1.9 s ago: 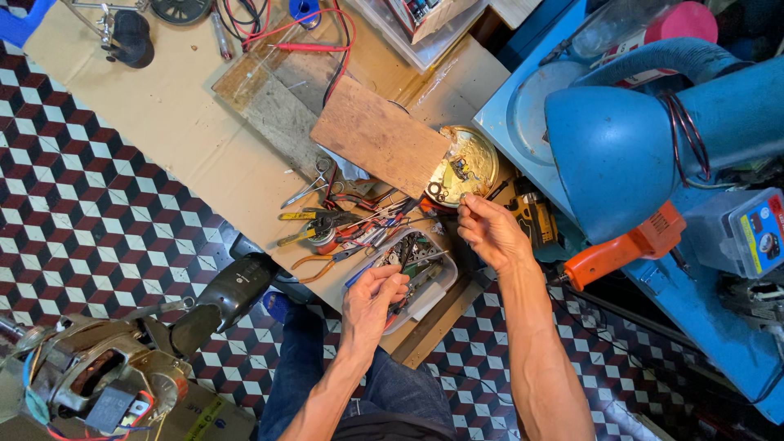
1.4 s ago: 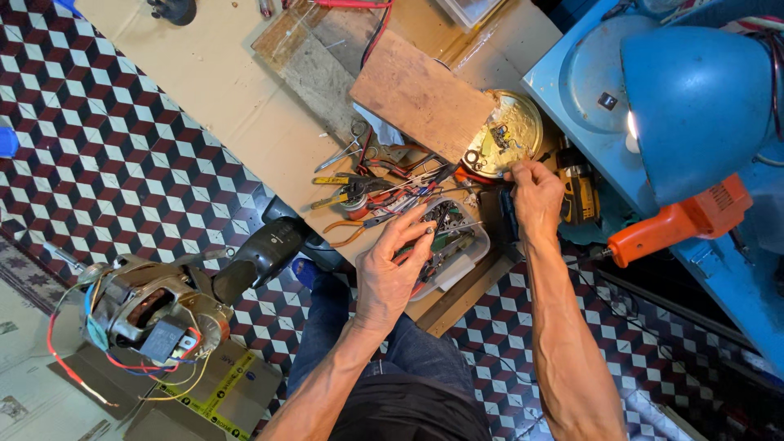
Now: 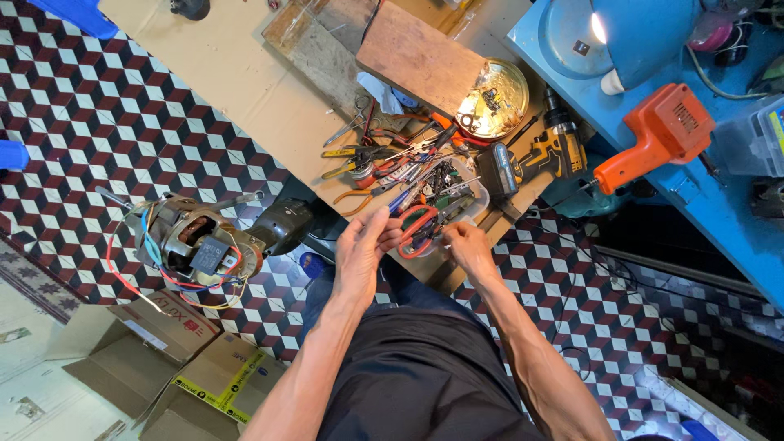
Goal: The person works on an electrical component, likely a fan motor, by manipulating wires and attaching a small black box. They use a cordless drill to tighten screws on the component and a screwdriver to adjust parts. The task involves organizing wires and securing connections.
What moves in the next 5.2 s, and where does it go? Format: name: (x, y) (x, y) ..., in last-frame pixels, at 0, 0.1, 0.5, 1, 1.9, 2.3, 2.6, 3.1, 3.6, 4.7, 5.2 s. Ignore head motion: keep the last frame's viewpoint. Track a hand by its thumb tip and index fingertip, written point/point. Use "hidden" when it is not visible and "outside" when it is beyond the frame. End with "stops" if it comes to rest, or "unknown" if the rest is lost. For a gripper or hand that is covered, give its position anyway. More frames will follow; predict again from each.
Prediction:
red-handled scissors: (423, 225) (423, 225) (422, 218) (454, 252) (469, 262) (480, 265) (478, 265) (502, 254) (481, 216) (350, 133) (350, 133)
left hand: (379, 213)/(385, 215) (362, 216)/(369, 223) (348, 230)/(354, 233) (357, 257)/(363, 246) (422, 228)/(420, 218) (452, 207)/(447, 188) (452, 199)/(453, 198) (446, 203)/(446, 197) (405, 182)/(407, 183) (383, 201)/(381, 197) (375, 183)/(372, 187)
right hand: (447, 228)/(442, 236) (434, 225)/(433, 240) (403, 218)/(431, 218) (449, 247)/(459, 239) (472, 291)/(488, 258) (482, 297)/(493, 259) (482, 302)/(493, 265) (502, 285)/(522, 255) (474, 249)/(490, 215) (480, 233)/(481, 231) (431, 215)/(429, 212)

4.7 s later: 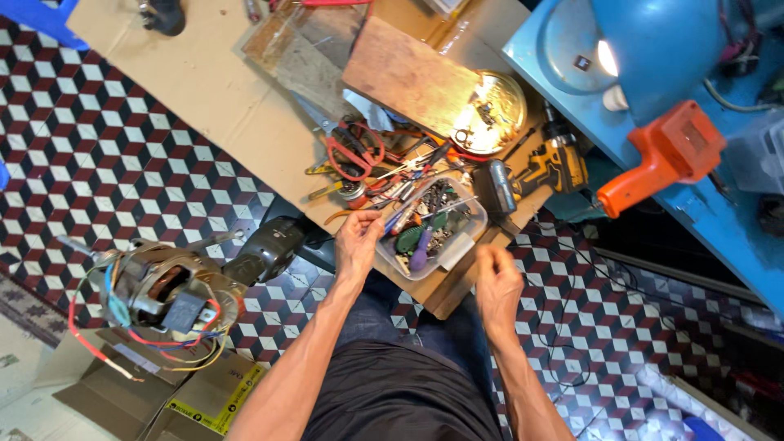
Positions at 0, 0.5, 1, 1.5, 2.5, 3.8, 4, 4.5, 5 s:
purple-handled screwdriver: (423, 245) (423, 245) (420, 251) (436, 262) (476, 269) (462, 288) (465, 285) (465, 281) (454, 275)
green-handled screwdriver: (412, 238) (412, 238) (412, 238) (412, 238) (423, 232) stops
left hand: (381, 216)/(379, 212) (372, 198)/(370, 201) (383, 225)/(385, 224) (364, 157)/(364, 164) (412, 240)/(409, 227) (411, 246)/(424, 217) (411, 256)/(409, 212) (419, 247)/(410, 201) (420, 249)/(416, 200)
right hand: (483, 249)/(483, 246) (432, 231)/(429, 227) (422, 239)/(438, 231) (437, 251)/(432, 244) (478, 281)/(467, 268) (464, 297)/(462, 283) (466, 292)/(462, 281) (467, 288)/(462, 277) (456, 284)/(450, 272)

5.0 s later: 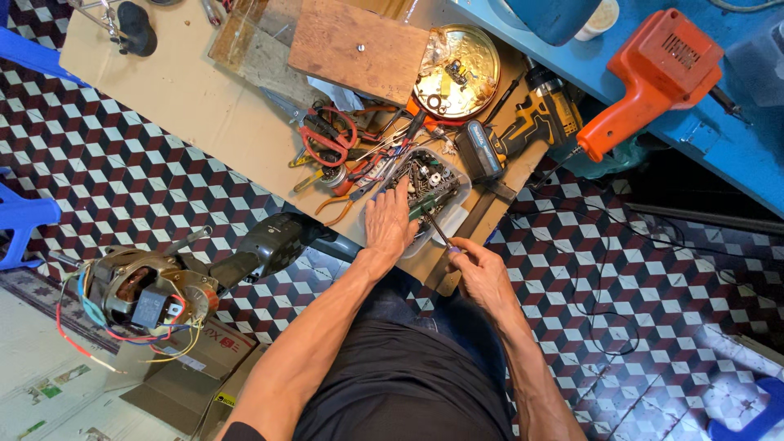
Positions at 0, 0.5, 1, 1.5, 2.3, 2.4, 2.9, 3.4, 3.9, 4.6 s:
purple-handled screwdriver: (448, 245) (458, 247) (446, 229) (463, 232) (451, 243) (454, 242) (450, 232) (444, 231) (451, 241) (442, 228)
green-handled screwdriver: (423, 206) (394, 201) (371, 180) (370, 195) stops
left hand: (417, 224)/(404, 173) (394, 218)/(380, 176) (377, 190)/(372, 168) (428, 219)/(431, 197) (413, 225)/(419, 207) (413, 231)/(415, 218) (411, 225)/(406, 212) (422, 244)/(425, 228) (412, 222)/(400, 196) (417, 240)/(415, 224)
right hand: (454, 255)/(449, 243) (462, 256)/(457, 245) (449, 236)/(449, 226) (464, 237)/(465, 229) (456, 249)/(457, 237) (459, 249)/(460, 237) (454, 235)/(455, 225) (448, 234)/(449, 224) (455, 246)/(456, 236) (444, 232)/(445, 221)

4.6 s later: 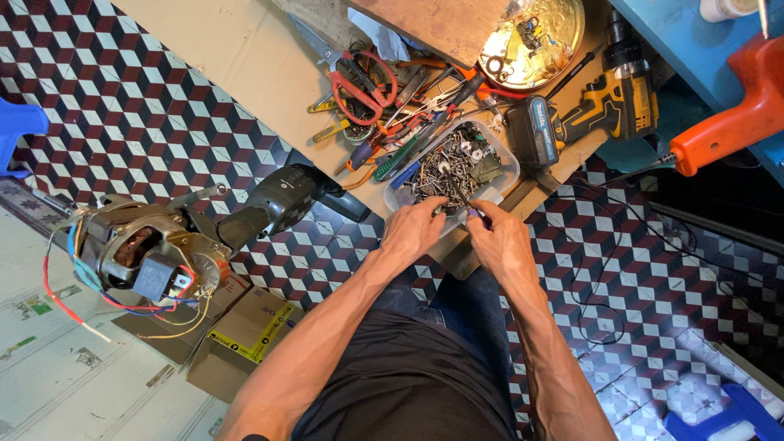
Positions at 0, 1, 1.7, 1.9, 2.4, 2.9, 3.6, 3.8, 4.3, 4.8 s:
purple-handled screwdriver: (472, 211) (492, 227) (482, 222) (487, 223) (492, 228) (496, 232) (503, 229) (523, 226) (507, 209) hidden
small screw: hidden hidden hidden hidden hidden hidden (463, 150) (459, 141) (450, 134) (445, 131)
left hand: (440, 217)/(439, 199) (443, 204)/(431, 164) (441, 197)/(434, 167) (442, 191)/(436, 167) (446, 188)/(444, 177) (447, 178)/(444, 173) (445, 157)/(460, 144) (443, 148)/(459, 140) (436, 138)/(448, 142) (431, 133)/(448, 137)
right hand: (475, 217)/(475, 203) (495, 235)/(495, 221) (484, 227)/(485, 215) (490, 230)/(489, 219) (494, 240)/(490, 225) (497, 241)/(491, 230) (502, 240)/(494, 228) (522, 242)/(511, 224) (499, 224)/(497, 204) (489, 212)/(490, 191)

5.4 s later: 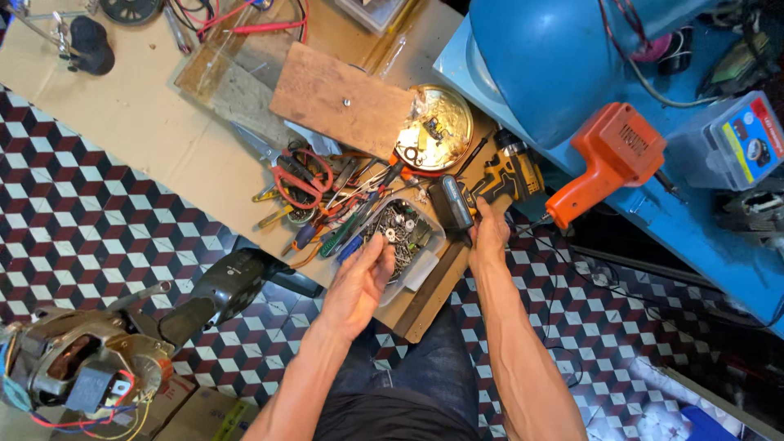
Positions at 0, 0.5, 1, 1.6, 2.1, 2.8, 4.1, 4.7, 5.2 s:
yellow and black cordless drill: (506, 179) (510, 179) (467, 225) (508, 354) (480, 394) (477, 405) (377, 366) outside outside
fan motor with wires and black box: (80, 365) (80, 365) (80, 365) (80, 365) (80, 365) (80, 365) (81, 303) (106, 323) (142, 331)
small screw: hidden hidden hidden hidden (287, 268) (274, 302) (126, 259) (171, 298) (239, 314)
left hand: (372, 243)/(382, 244) (361, 290)/(370, 292) (338, 242)/(350, 243) (300, 223)/(321, 217) (269, 272)/(289, 264) (252, 304)/(275, 294) (124, 300)/(113, 256) (132, 338)/(141, 296) (160, 347)/(172, 313)
right hand: (482, 200)/(481, 203) (493, 167)/(490, 171) (463, 228)/(453, 229) (488, 351)/(491, 302) (472, 387)/(465, 336) (469, 400)/(459, 339) (370, 370)/(368, 287) outside/(366, 438) outside

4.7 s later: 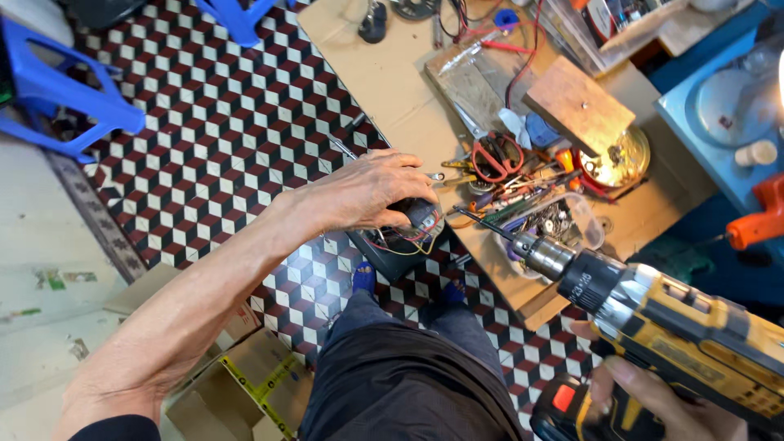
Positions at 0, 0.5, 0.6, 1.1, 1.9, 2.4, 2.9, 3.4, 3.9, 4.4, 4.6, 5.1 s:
yellow and black cordless drill: (674, 337) (655, 407) (647, 403) (638, 388) (614, 345) (598, 255) (600, 256) (587, 253) (572, 250) (570, 256) (566, 260) (572, 268)
fan motor with wires and black box: (402, 211) (418, 226) (418, 226) (422, 231) (426, 233) (434, 236) (436, 237) (434, 237) (431, 236) (432, 239) (432, 239) (424, 241)
small screw: (457, 208) (461, 246) (459, 247) (456, 249) (452, 249) hidden hidden hidden hidden hidden hidden hidden
left hand: (404, 230)/(434, 201) (417, 244)/(445, 221) (420, 245)/(447, 221) (419, 251)/(452, 230) (425, 251)/(457, 231) (435, 254)/(466, 233) (437, 256)/(467, 234) (434, 257)/(467, 233) (432, 256)/(459, 231) (434, 257)/(457, 232) (436, 261)/(456, 234) (424, 261)/(449, 234)
right hand: (613, 384)/(608, 348) (590, 419)/(591, 373) (589, 418)/(591, 369) (579, 415)/(587, 360) (563, 385)/(586, 320) (560, 351)/(577, 285) (563, 350)/(580, 287) (558, 341)/(578, 283) (561, 341)/(588, 287) (550, 333)/(577, 283) (549, 328)/(576, 278) (598, 348)/(637, 304)

